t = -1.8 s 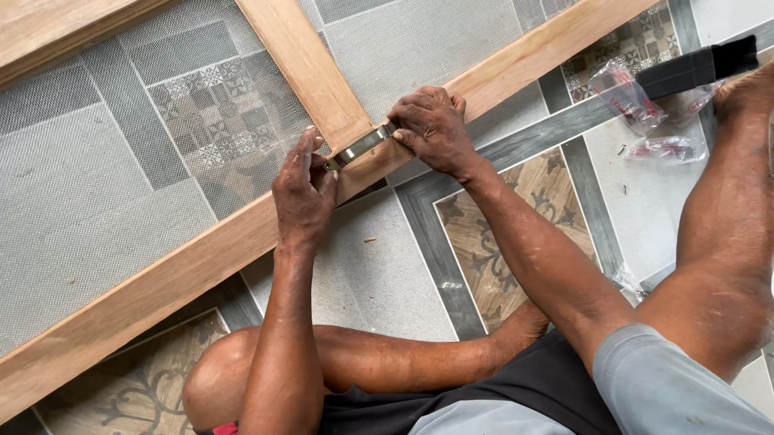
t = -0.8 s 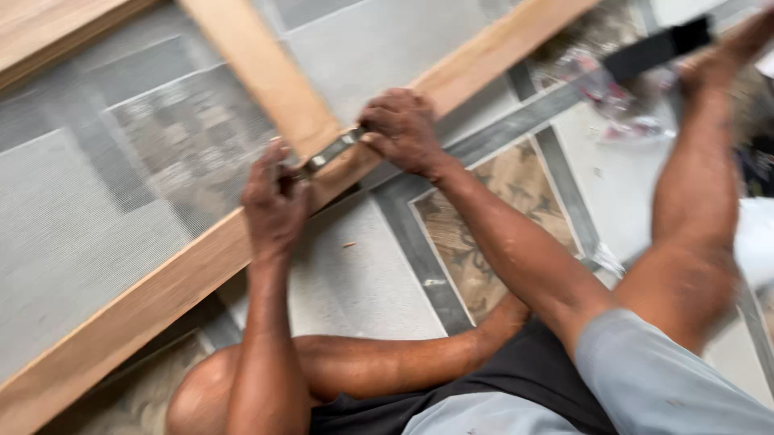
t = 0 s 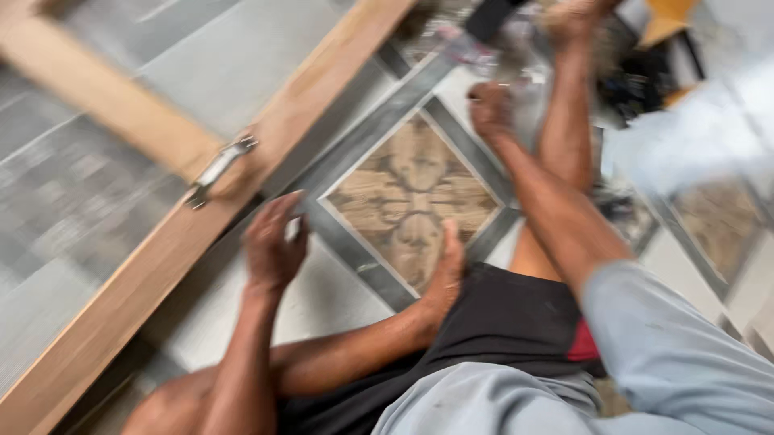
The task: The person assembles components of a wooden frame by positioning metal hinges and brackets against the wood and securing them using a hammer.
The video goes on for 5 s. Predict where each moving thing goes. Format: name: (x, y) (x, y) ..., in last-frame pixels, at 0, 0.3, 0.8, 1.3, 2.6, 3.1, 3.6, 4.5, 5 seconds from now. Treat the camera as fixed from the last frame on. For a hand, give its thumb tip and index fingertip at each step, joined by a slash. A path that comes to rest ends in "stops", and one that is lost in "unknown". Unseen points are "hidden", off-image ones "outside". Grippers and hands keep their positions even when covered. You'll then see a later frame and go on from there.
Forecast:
wooden-handled hammer: hidden hidden hidden hidden hidden (564, 251) (553, 191) (275, 232) (311, 182)
small metal screw: hidden hidden (314, 208) (317, 209) (173, 186) (171, 188) (168, 191) hidden hidden
left hand: (301, 217)/(299, 195) (321, 220)/(308, 195) (318, 217)/(303, 196) (317, 208)/(303, 193) (178, 189)/(167, 185) (167, 195)/(162, 181) (162, 199)/(112, 172) (166, 202)/(92, 184) (125, 230)/(44, 207)
right hand: (475, 102)/(470, 94) (344, 195)/(340, 186) (323, 225)/(311, 186) (325, 216)/(327, 197) (571, 267)/(582, 269) (569, 282)/(573, 284) (487, 271)/(484, 258) (356, 281)/(332, 248) (357, 271)/(373, 255)

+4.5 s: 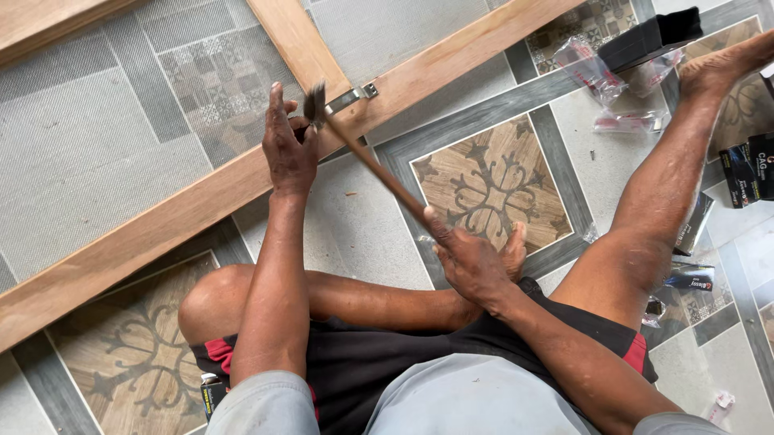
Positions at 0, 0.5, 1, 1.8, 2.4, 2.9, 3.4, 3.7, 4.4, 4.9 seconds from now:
metal pull handle: (345, 100) (345, 100) (345, 100) (345, 100) (345, 100) (345, 100) (343, 90) (353, 82) (363, 98) (364, 99)
wooden-handled hammer: (387, 179) (450, 139) (459, 150) (424, 137) (426, 162) (388, 163) (440, 272) (430, 271) (418, 268) (420, 269)
left hand: (309, 123)/(275, 85) (272, 134)/(235, 91) (274, 135)/(235, 90) (270, 132)/(237, 93) (270, 136)/(238, 93) (268, 135)/(237, 89) (332, 88)/(331, 46) (353, 85)/(355, 29) (367, 99)/(374, 41) (356, 101)/(369, 46)
right hand: (434, 250)/(432, 210) (450, 235)/(484, 220) (440, 235)/(453, 210) (446, 242)/(462, 213) (446, 241)/(450, 212) (438, 240)/(434, 209) (481, 331)/(471, 277) (478, 327)/(468, 275) (469, 321)/(461, 272) (472, 321)/(463, 273)

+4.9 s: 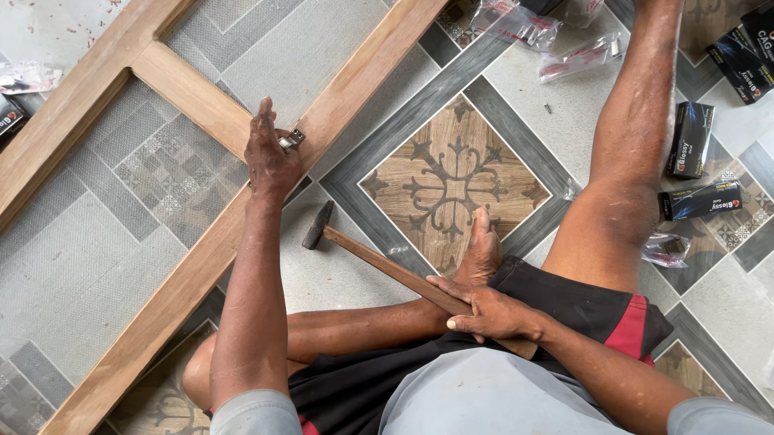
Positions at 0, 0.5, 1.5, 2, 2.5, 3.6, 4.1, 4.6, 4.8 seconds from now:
metal pull handle: (287, 143) (266, 149) (219, 168) (223, 166) (225, 164) (251, 166) stops
wooden-handled hammer: (405, 277) (404, 276) (363, 272) stops
small metal screw: hidden hidden hidden hidden hidden (373, 199) (387, 211) (377, 233) (345, 207)
left hand: (280, 148)/(263, 98) (270, 158)/(240, 114) (211, 199)/(165, 171) (208, 196)/(165, 169) (202, 200)/(167, 171) (386, 201)/(364, 171) (387, 216)/(378, 188) (378, 240)/(370, 215) (381, 239)/(377, 215)
right hand: (450, 325)/(435, 275) (448, 326)/(432, 275) (251, 143)/(229, 127) (250, 146)/(238, 133) (254, 140)/(240, 125) (390, 196)/(388, 178) (390, 211)/(387, 198) (379, 235)/(378, 221) (382, 239)/(382, 228)

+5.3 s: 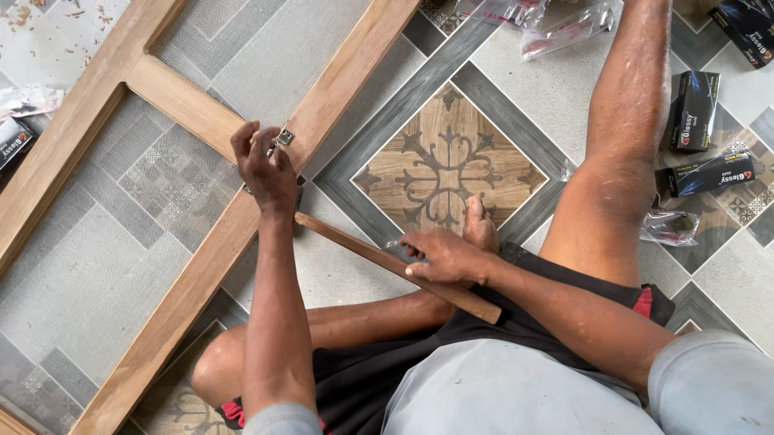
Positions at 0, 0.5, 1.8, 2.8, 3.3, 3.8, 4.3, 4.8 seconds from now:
wooden-handled hammer: (387, 261) (384, 265) (354, 181) (355, 171) (352, 154) (356, 153) (337, 168) (315, 143)
left hand: (273, 150)/(276, 133) (282, 144)/(286, 127) (267, 146)/(250, 114) (293, 167)/(233, 136) (293, 167)/(226, 137) (294, 170)/(235, 136) (267, 156)/(227, 138) (272, 158)/(237, 132)
right hand: (406, 272)/(401, 245) (412, 294)/(409, 274) (412, 236)/(389, 201) (415, 237)/(404, 187) (400, 222)/(394, 177) (409, 219)/(399, 173) (394, 237)/(389, 195) (401, 231)/(395, 193)

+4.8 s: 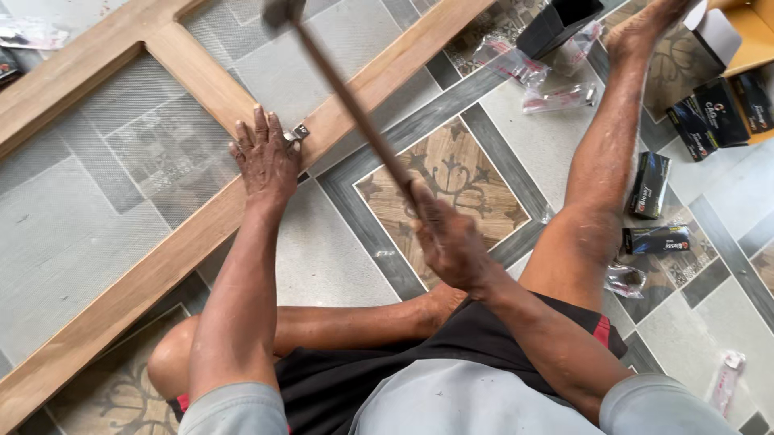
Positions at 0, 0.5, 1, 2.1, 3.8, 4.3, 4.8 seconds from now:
metal pull handle: (291, 137) (295, 135) (280, 136) (262, 132) (287, 148) (289, 153) (259, 154)
wooden-handled hammer: (365, 128) (404, 110) (381, 153) (443, 226) (437, 247) stops
left hand: (297, 143)/(270, 111) (300, 147)/(275, 116) (301, 165)/(256, 114) (206, 148)/(147, 108) (284, 178)/(252, 138) (285, 173)/(260, 136) (261, 165)/(233, 134)
right hand: (415, 228)/(425, 187) (441, 211)/(449, 174) (429, 224)/(421, 174) (445, 280)/(452, 246) unknown

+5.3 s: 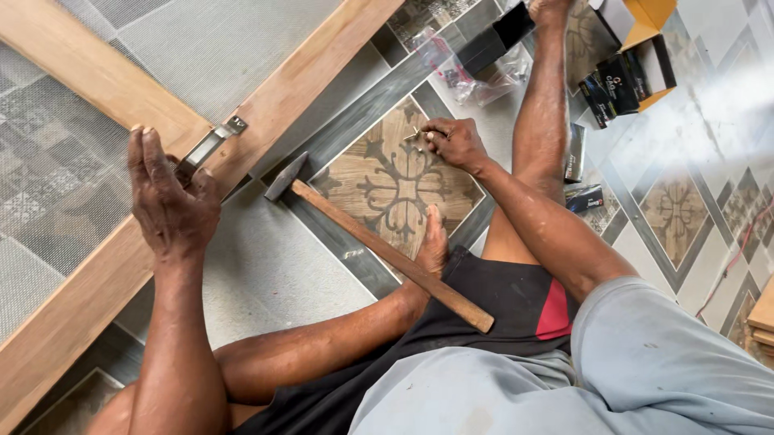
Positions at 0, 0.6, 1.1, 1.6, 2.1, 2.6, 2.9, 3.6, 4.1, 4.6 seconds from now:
metal pull handle: (207, 147) (273, 141) stops
wooden-handled hammer: (381, 248) (381, 248) (381, 248) (381, 248) (381, 248) (381, 248) (381, 248) (394, 253) (417, 243) (380, 179)
small metal screw: (420, 137) (402, 202) (403, 206) (401, 214) (398, 221) (396, 229) (406, 226) (248, 109) (244, 116) (249, 121)
few loose screws: (412, 134) (438, 130) stops
left hand: (192, 175)/(148, 137) (402, 211)/(404, 177) (414, 223)/(409, 188) (387, 237)/(374, 212) (378, 224)/(354, 201) (387, 229)/(371, 212) (406, 224)/(385, 200) (243, 107)/(249, 78) (250, 111)/(249, 82) (261, 114)/(244, 75)
right hand: (431, 133)/(425, 127) (403, 202)/(398, 193) (403, 216)/(404, 215) (397, 242)/(392, 232) (395, 238)/(389, 209) (412, 236)/(410, 228) (414, 228)/(415, 222) (421, 283)/(411, 232) (442, 278)/(429, 243) (428, 233)/(428, 184)

